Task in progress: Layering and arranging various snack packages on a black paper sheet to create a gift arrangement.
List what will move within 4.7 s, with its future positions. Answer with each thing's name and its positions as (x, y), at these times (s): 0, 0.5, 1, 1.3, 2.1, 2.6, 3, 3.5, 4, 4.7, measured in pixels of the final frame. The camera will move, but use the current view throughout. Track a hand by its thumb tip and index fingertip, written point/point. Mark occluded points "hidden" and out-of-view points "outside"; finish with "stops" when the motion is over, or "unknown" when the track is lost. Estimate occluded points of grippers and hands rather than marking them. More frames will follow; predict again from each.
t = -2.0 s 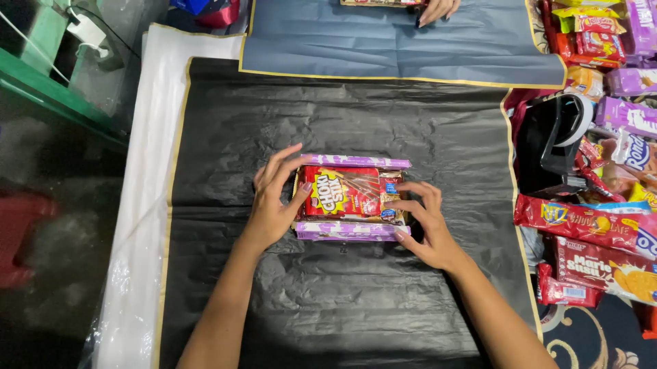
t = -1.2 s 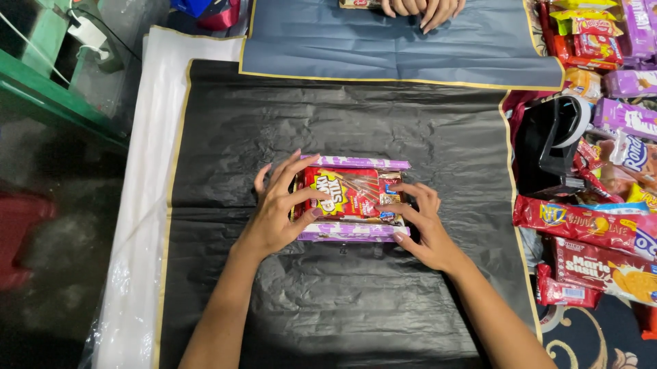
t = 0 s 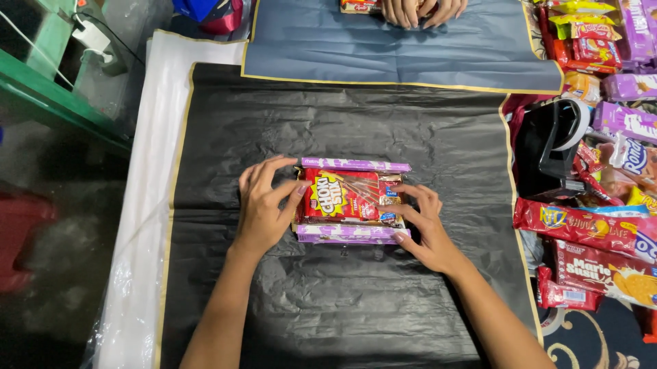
long red Ritz cracker pack: (580, 224) (580, 224) (580, 224) (580, 224) (580, 224) (580, 224) (592, 227) (598, 235) (606, 234) (603, 228)
small red Biskuat packet: hidden hidden hidden hidden (604, 186) (604, 186) outside (604, 208) (601, 208) outside
left hand: (303, 187)/(307, 191) (305, 191)/(306, 183) (270, 178)/(269, 169) (202, 173)/(207, 162) (555, 235)/(573, 236) (540, 197)/(551, 198) (549, 209)/(560, 212) (574, 213)/(569, 192) (573, 215)/(571, 195) (566, 211)/(568, 209)
right hand: (393, 237)/(381, 211) (396, 230)/(381, 207) (423, 192)/(406, 197) (418, 195)/(407, 196) (620, 200)/(618, 192) (593, 201)/(622, 184) (649, 204)/outside (628, 209)/(656, 200) outside outside

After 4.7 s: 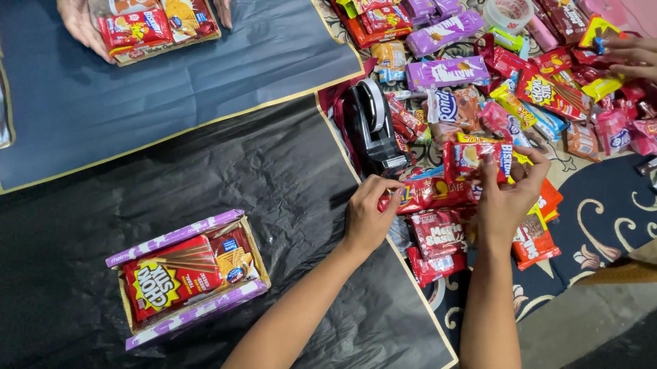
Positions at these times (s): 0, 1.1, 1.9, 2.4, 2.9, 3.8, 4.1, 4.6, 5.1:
long red Ritz cracker pack: (436, 192) (438, 191) (435, 190) (432, 190) (427, 198) (454, 208) (446, 208) (453, 190) (453, 190)
small red Biskuat packet: (477, 161) (431, 137) stops
slim light blue snack packet: (426, 173) (432, 173) (422, 174) (432, 177) (429, 187) stops
orange and yellow Snaps packet: (542, 193) (542, 193) (542, 193) (542, 193) (542, 193) (542, 193) (542, 193) (542, 193) (524, 177)
left hand: (399, 190)/(401, 187) (398, 195)/(403, 190) (395, 190)/(394, 175) (385, 192)/(378, 176) (415, 215)/(401, 190) (389, 201)/(392, 187) (391, 198)/(395, 188) (394, 198)/(400, 190) (397, 199)/(402, 193)
right hand: (494, 154)/(516, 152) (467, 168)/(468, 151) (426, 190)/(440, 156) (436, 190)/(458, 194) (429, 213)/(440, 186) (469, 183)/(455, 192) (443, 178)/(431, 175) (443, 179)/(431, 172) (505, 184)/(538, 161)

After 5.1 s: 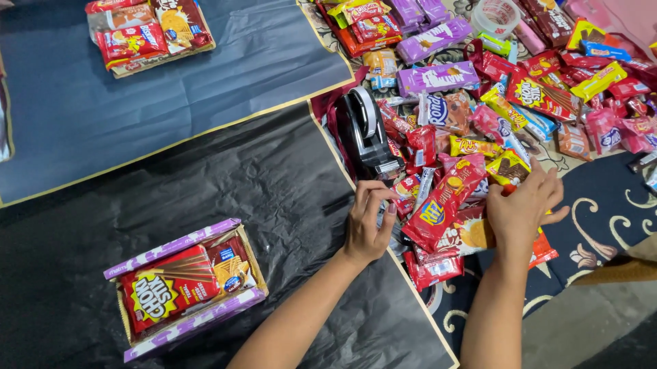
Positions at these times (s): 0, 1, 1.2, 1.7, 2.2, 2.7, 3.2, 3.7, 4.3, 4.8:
orange and yellow Snaps packet: (516, 179) (440, 184) (436, 190) (418, 185) (416, 177) (416, 176) (415, 178) (413, 182) (401, 192) (357, 227)
orange and yellow Snaps packet: (540, 247) (540, 247) (540, 247) (540, 247) (531, 245) (527, 243) (552, 197) (436, 203) (409, 212) (357, 243)
left hand: (391, 205)/(396, 198) (420, 227)/(412, 188) (424, 227)/(420, 197) (422, 229)/(408, 185) (403, 208)/(403, 189) (401, 207)/(402, 190) (398, 204)/(401, 190) (395, 209)/(392, 198) (377, 178)/(405, 166) (316, 201)/(326, 190)
right hand: (499, 187)/(530, 163) (431, 203)/(487, 154) (443, 208)/(467, 155) (422, 193)/(428, 174) (513, 179)/(516, 190) (530, 208)/(539, 226) (592, 196)/(601, 183) (475, 176)/(475, 169) (456, 193)/(473, 187) (402, 202)/(394, 198)

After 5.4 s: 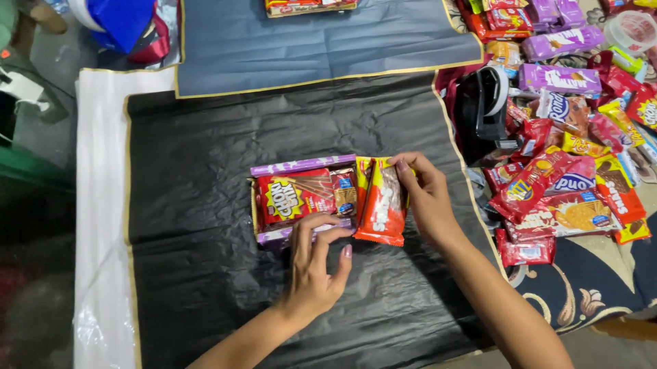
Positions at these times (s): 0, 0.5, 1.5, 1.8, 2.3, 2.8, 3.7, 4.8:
orange and yellow Snaps packet: (370, 197) (360, 169) (335, 198) (335, 202) (334, 205) (333, 207) (329, 205) (326, 192)
orange and yellow Snaps packet: (384, 202) (370, 175) (344, 202) (346, 205) (345, 207) (342, 210) (340, 209) (338, 191)
left hand: (346, 246)/(346, 233) (332, 235)/(325, 218) (326, 235)/(325, 221) (326, 236)/(325, 222) (326, 235)/(325, 223) (326, 236)/(325, 223) (326, 237)/(329, 212) (330, 236)/(319, 217)
right hand: (401, 163)/(391, 167) (396, 140)/(387, 143) (346, 171)/(346, 149) (338, 176)/(339, 163) (337, 175)/(337, 171) (337, 175)/(331, 169) (330, 184)/(336, 180) (346, 233)/(337, 160)

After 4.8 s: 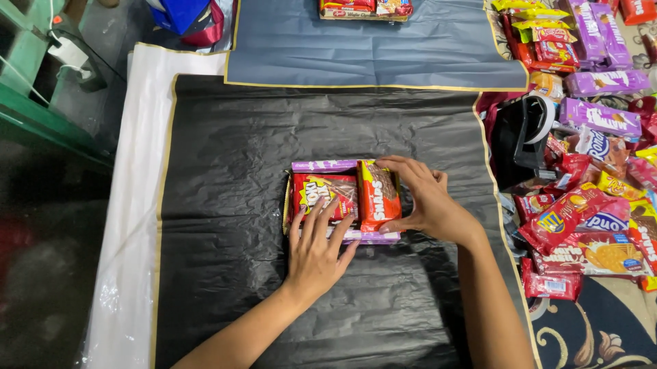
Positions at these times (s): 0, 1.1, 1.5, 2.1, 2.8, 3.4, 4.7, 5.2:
left hand: (358, 239)/(351, 219) (359, 239)/(352, 220) (362, 246)/(351, 216) (257, 186)/(258, 165) (341, 174)/(352, 151) (340, 171)/(355, 157) (380, 179)/(359, 146) (390, 155)/(368, 163)
right hand: (377, 238)/(377, 165) (374, 218)/(401, 183) (381, 211)/(412, 178) (354, 220)/(353, 176) (354, 220)/(356, 173) (357, 222)/(360, 176) (400, 164)/(386, 162) (394, 177)/(389, 166)

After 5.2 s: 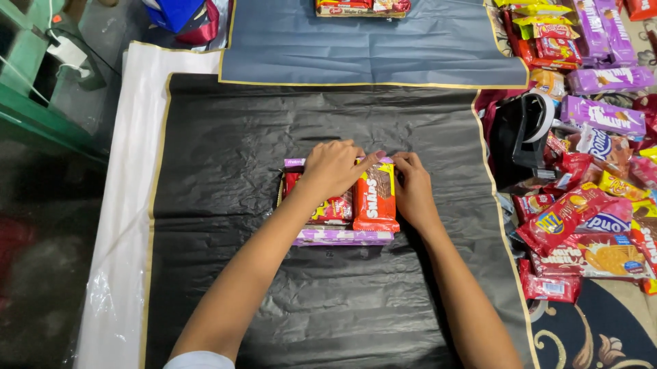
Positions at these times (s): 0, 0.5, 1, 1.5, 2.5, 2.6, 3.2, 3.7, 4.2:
left hand: (383, 154)/(362, 162) (383, 155)/(364, 163) (394, 222)/(379, 163) (364, 240)/(358, 199) (361, 245)/(356, 193) (365, 231)/(351, 182) (375, 153)/(359, 170) (377, 150)/(360, 166) (376, 150)/(353, 168)
right hand: (389, 176)/(384, 165) (391, 173)/(387, 170) (386, 174)/(384, 169) (387, 173)/(383, 170) (386, 178)/(384, 177) (386, 179)/(385, 177) (386, 180)/(387, 177) (555, 148)/(550, 145) (546, 159)/(543, 168)

